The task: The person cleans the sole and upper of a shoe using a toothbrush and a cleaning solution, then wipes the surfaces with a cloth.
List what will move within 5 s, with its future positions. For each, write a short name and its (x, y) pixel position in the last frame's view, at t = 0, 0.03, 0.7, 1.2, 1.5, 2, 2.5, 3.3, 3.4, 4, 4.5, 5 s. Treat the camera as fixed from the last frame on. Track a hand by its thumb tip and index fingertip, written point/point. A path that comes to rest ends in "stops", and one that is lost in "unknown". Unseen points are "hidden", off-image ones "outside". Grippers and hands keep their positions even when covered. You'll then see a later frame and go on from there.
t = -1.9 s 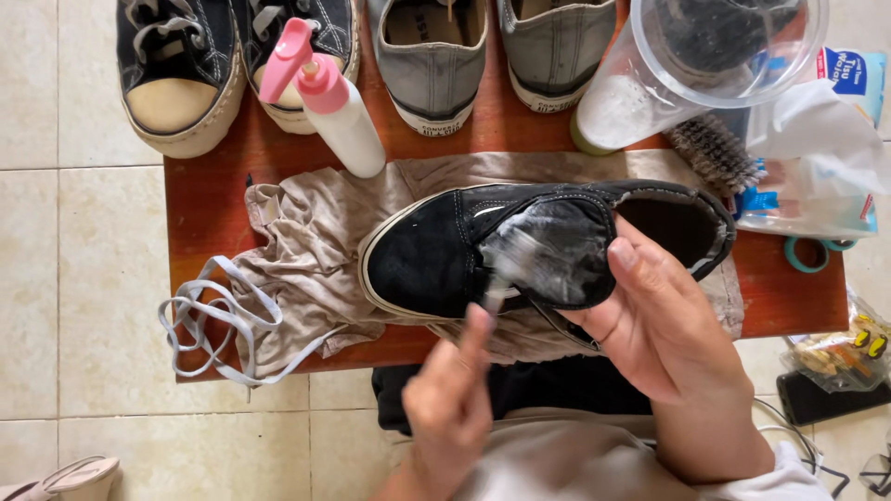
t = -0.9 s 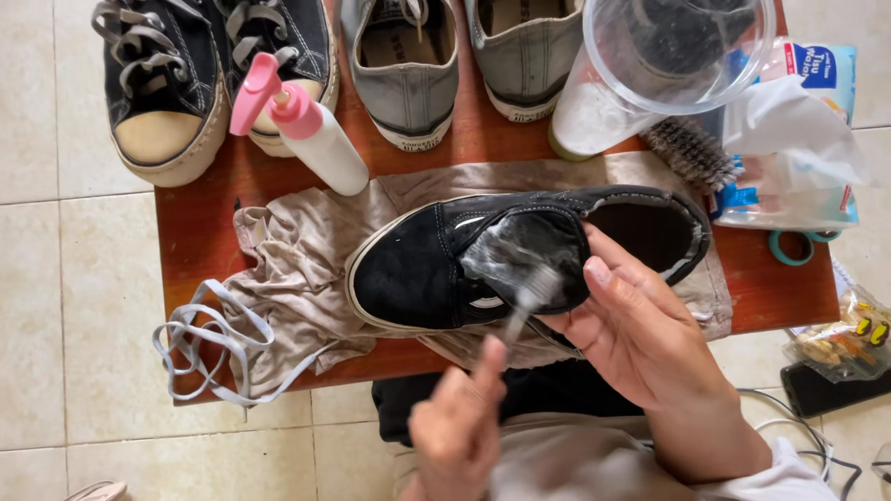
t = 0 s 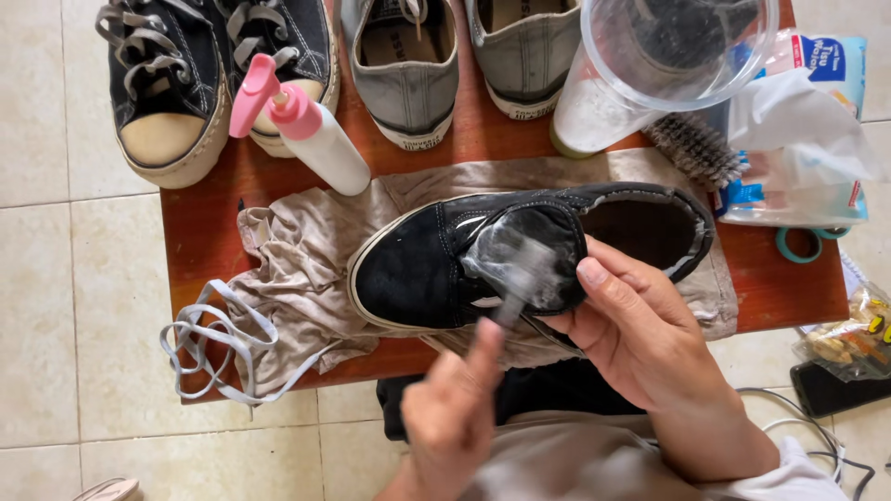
clear plastic toothbrush: (505, 313) (526, 327) (475, 259) (464, 310) (439, 308) (475, 336) (406, 355) (628, 337) (704, 304) (699, 252) (632, 265) (499, 238)
black unlaced sneaker with white stripe: (529, 257) (528, 259) (529, 254) (531, 254) (528, 254) (531, 253) (528, 253) (552, 255) (552, 255) (532, 262) (512, 265) (467, 267)
left hand: (483, 371)/(485, 334) (486, 368)/(488, 332) (447, 315)/(457, 276) (440, 356)/(443, 330) (438, 352)/(425, 328) (465, 387)/(458, 356) (417, 400)/(392, 370) (631, 419)/(573, 390) (624, 428)/(531, 370) (474, 267)/(463, 279) (405, 265)/(417, 297) (393, 279)/(409, 283)
right hand: (589, 271)/(544, 241) (589, 270)/(544, 239) (584, 271)/(537, 233) (588, 266)/(542, 236) (588, 262)/(544, 232) (589, 249)/(540, 222) (552, 313)/(524, 260) (639, 354)/(587, 351) (714, 325)/(665, 335) (713, 260)/(684, 230) (646, 283)/(634, 249) (531, 239)/(492, 225)

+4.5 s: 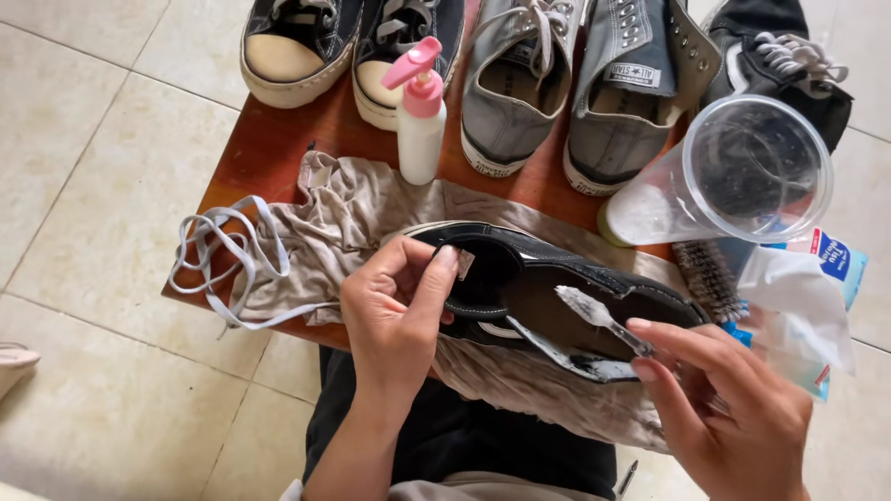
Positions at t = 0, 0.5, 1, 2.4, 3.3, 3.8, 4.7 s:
clear plastic toothbrush: (635, 341) (535, 269) (537, 282) (504, 293) (521, 293) (529, 288) (608, 307)
black unlaced sneaker with white stripe: (536, 296) (495, 283) (489, 283) (475, 277) (486, 276) (485, 278) (497, 283)
left hand: (451, 254)/(447, 286) (433, 262)/(440, 273) (441, 294)/(459, 227) (417, 324)/(446, 230) (422, 322)/(446, 234) (417, 322)/(440, 229) (433, 315)/(450, 245)
right hand: (640, 361)/(643, 328) (561, 282)/(535, 256) (560, 301)/(536, 266) (539, 302)/(495, 275) (560, 304)/(509, 279) (568, 298)/(520, 276) (615, 358)/(596, 282)

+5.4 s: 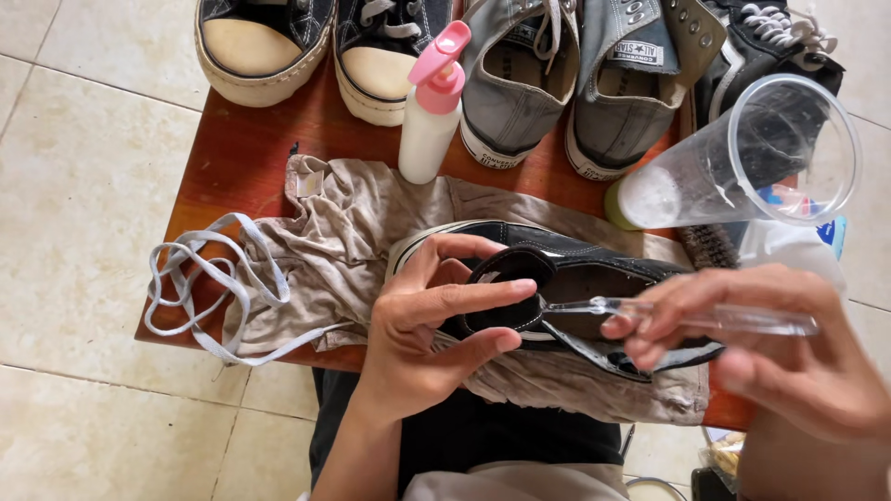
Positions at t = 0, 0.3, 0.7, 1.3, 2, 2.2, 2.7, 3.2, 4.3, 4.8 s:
clear plastic toothbrush: (654, 312) (672, 314) (685, 318) (667, 346) (663, 365) (662, 362) (711, 436) (781, 485) (790, 489) (732, 434)
black unlaced sneaker with white stripe: (550, 295) (551, 291) (554, 291) (556, 292) (553, 316) (551, 312) (574, 310) (592, 321) (610, 315) (614, 311)
left hand: (523, 334)/(523, 281) (518, 323)/(504, 243) (519, 326)/(509, 239) (520, 334)/(511, 242) (545, 368)/(565, 252) (567, 360)/(577, 259) (579, 357)/(578, 261) (606, 355)/(590, 261) (606, 342)/(605, 263) (608, 332)/(615, 264)
right hand: (716, 359)/(640, 339) (731, 307)/(674, 334) (735, 298)/(675, 316) (721, 348)/(655, 369) (647, 342)/(619, 358) (624, 339)/(610, 353) (733, 470)/(678, 438) outside outside (695, 436)/(671, 412)

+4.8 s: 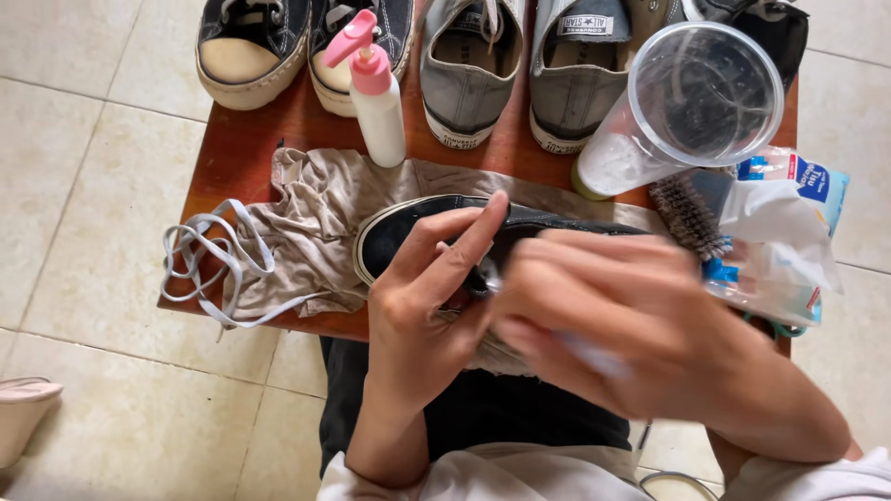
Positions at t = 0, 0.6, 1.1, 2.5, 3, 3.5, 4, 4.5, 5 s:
clear plastic toothbrush: (550, 327) (582, 356) (552, 236) (646, 246) (647, 229) (551, 180) (605, 202) (554, 255) (582, 312)
black unlaced sneaker with white stripe: (508, 250) (537, 251) (509, 266) (526, 252) (527, 251) (533, 261) (526, 259) (502, 253) (512, 249)
left hand: (512, 273)/(499, 204) (508, 276)/(484, 191) (510, 276)/(493, 202) (502, 269)/(481, 187) (502, 273)/(490, 189) (463, 255)/(474, 188) (440, 245)/(468, 199) (411, 218)/(424, 232) (447, 292)/(497, 274)
right hand: (506, 324)/(509, 315) (521, 334)/(537, 327) (502, 248)/(554, 250) (599, 268)/(592, 248) (596, 253)/(579, 244) (537, 192)/(538, 202) (562, 208)/(572, 207) (540, 255)/(543, 274) (644, 350)/(581, 301)

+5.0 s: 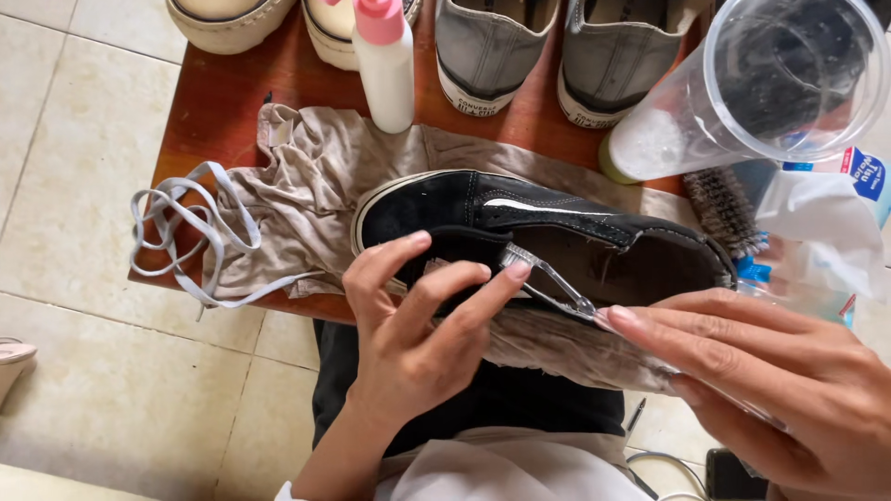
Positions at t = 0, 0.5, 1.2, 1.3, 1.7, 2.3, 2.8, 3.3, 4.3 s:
clear plastic toothbrush: (620, 327) (629, 321) (609, 361) (607, 348) (563, 317) (599, 346) (585, 335) (577, 317) (620, 351)
black unlaced sneaker with white stripe: (540, 248) (537, 252) (531, 245) (530, 246) stops
left hand: (461, 292)/(521, 276) (521, 309)/(540, 328) (477, 290)/(528, 302) (469, 289)/(523, 296) (507, 295)/(493, 288) (511, 298)/(489, 288) (516, 303)/(490, 292) (518, 296)/(490, 287) (542, 308)/(528, 273)
right hand: (690, 376)/(621, 315) (705, 357)/(652, 329) (634, 438)/(635, 378) (614, 378)/(608, 345) (544, 310)/(527, 304) (594, 358)/(574, 328) (568, 330)/(552, 314) (564, 315)/(555, 314) (591, 373)/(599, 399)

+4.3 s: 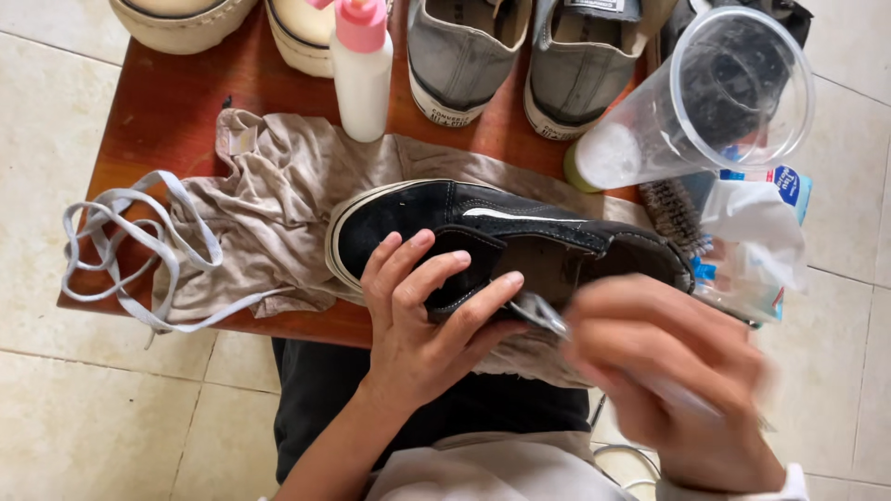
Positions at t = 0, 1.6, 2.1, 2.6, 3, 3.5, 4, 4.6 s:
clear plastic toothbrush: (613, 355) (670, 378) (664, 380) (664, 393) (664, 395) (643, 357) (622, 239) (653, 276)
left hand: (528, 315)/(515, 282) (529, 312)/(512, 280) (530, 313)/(511, 282) (529, 316)/(509, 282) (528, 317)/(507, 282) (527, 313)/(505, 271) (525, 314)/(491, 277) (523, 313)/(491, 279)
right hand: (589, 377)/(593, 402) (751, 482)/(728, 438) (666, 416)/(623, 381) (647, 397)/(630, 384) (669, 414)/(635, 395) (624, 351)/(586, 336) (604, 235)/(609, 223) (604, 293)/(630, 264)

